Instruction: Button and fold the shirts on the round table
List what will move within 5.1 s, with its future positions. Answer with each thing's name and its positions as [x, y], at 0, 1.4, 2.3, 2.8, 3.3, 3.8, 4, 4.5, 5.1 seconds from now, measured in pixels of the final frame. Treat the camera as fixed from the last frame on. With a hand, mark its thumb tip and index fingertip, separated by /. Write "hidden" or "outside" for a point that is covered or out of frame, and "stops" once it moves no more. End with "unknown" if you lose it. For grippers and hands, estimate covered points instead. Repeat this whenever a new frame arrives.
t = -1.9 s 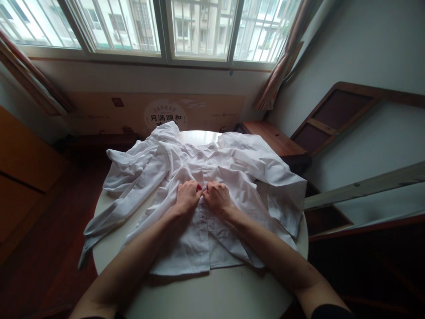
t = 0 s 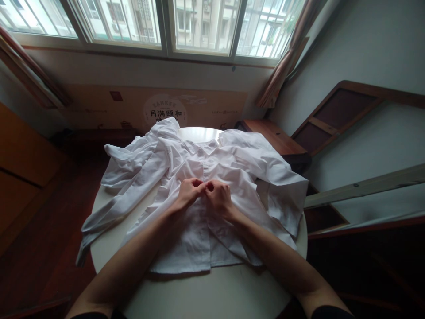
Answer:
left hand: [206, 184]/[206, 187] [200, 187]/[200, 184] [204, 213]/[204, 215] [204, 211]/[203, 215] [204, 208]/[202, 215] [201, 209]/[204, 214] [203, 208]/[204, 208] [201, 209]/[202, 210] [203, 210]/[200, 209]
right hand: [206, 187]/[205, 188] [212, 203]/[214, 201] [204, 220]/[208, 213] [211, 210]/[208, 205] [209, 210]/[209, 208] [206, 211]/[207, 210] [206, 211]/[207, 211] [206, 208]/[213, 207] [209, 210]/[210, 209]

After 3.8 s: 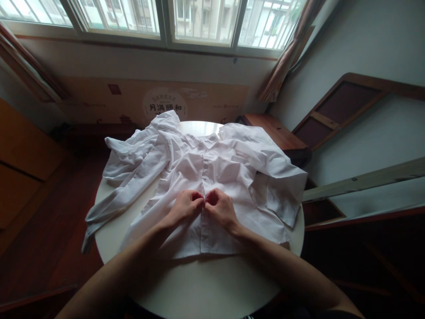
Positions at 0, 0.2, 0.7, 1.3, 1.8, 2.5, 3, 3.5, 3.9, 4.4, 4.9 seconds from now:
white button-up shirt: [205, 184] [206, 184] [205, 183] [206, 183] [206, 183] [206, 183] [210, 186] [208, 183] [211, 178] [210, 182] [210, 184]
left hand: [202, 201]/[204, 205] [204, 199]/[205, 200] [202, 200]/[202, 201] [204, 201]/[200, 200] [205, 201]/[203, 198] [204, 243]/[208, 210] [194, 227]/[206, 216] [170, 133]/[166, 132] [173, 114]/[163, 113] [151, 148]/[144, 148] [145, 157]/[138, 152]
right hand: [206, 202]/[207, 201] [206, 202]/[208, 202] [207, 200]/[214, 199] [210, 201]/[210, 200] [210, 199]/[214, 198] [223, 256]/[212, 222] [236, 229]/[222, 211] [228, 137]/[233, 140] [241, 122]/[243, 124] [201, 180]/[199, 165] [168, 197]/[167, 184]

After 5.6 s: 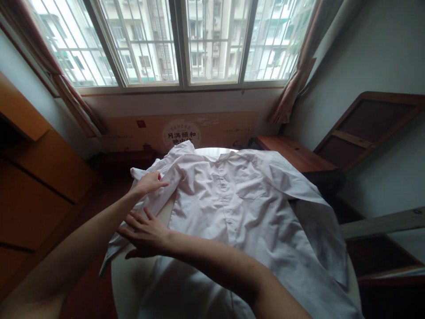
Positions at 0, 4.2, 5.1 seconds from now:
left hand: [167, 184]/[160, 181] [188, 155]/[184, 152] [223, 198]/[224, 184]

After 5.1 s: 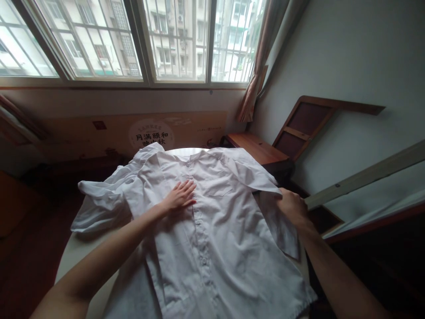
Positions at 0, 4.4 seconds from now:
left hand: [194, 200]/[195, 186] [205, 294]/[211, 281]
right hand: [277, 194]/[278, 189] [213, 165]/[218, 156]

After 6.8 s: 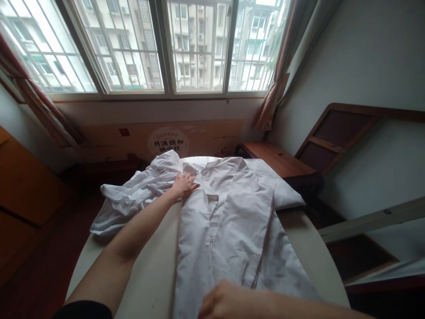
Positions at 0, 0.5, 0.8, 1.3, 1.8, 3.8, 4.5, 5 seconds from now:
white button-up shirt: [222, 227] [221, 225] [222, 221] [222, 222] [226, 228] [211, 223] stops
left hand: [200, 185]/[195, 178] [202, 189]/[194, 177] [202, 186]/[194, 173] [200, 181]/[194, 172] [208, 184]/[205, 177] [207, 182]/[206, 177] [207, 156]/[205, 161] [220, 184]/[219, 176]

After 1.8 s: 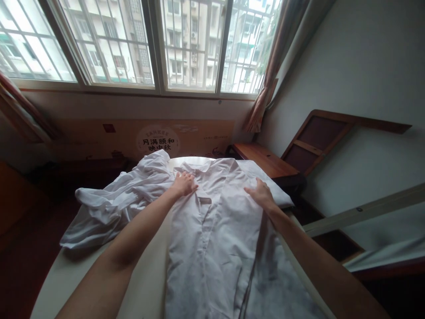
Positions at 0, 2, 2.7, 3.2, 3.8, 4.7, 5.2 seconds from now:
white button-up shirt: [218, 232] [204, 229] [203, 227] [202, 226] [203, 240] [202, 255] [201, 267]
left hand: [200, 186]/[197, 179] [199, 184]/[198, 179] [199, 158]/[197, 162] [213, 186]/[211, 178] outside/[214, 261] unknown
right hand: [244, 187]/[254, 178] outside/[190, 309] [204, 187]/[205, 175] [214, 171]/[211, 171] [197, 216]/[197, 199] unknown

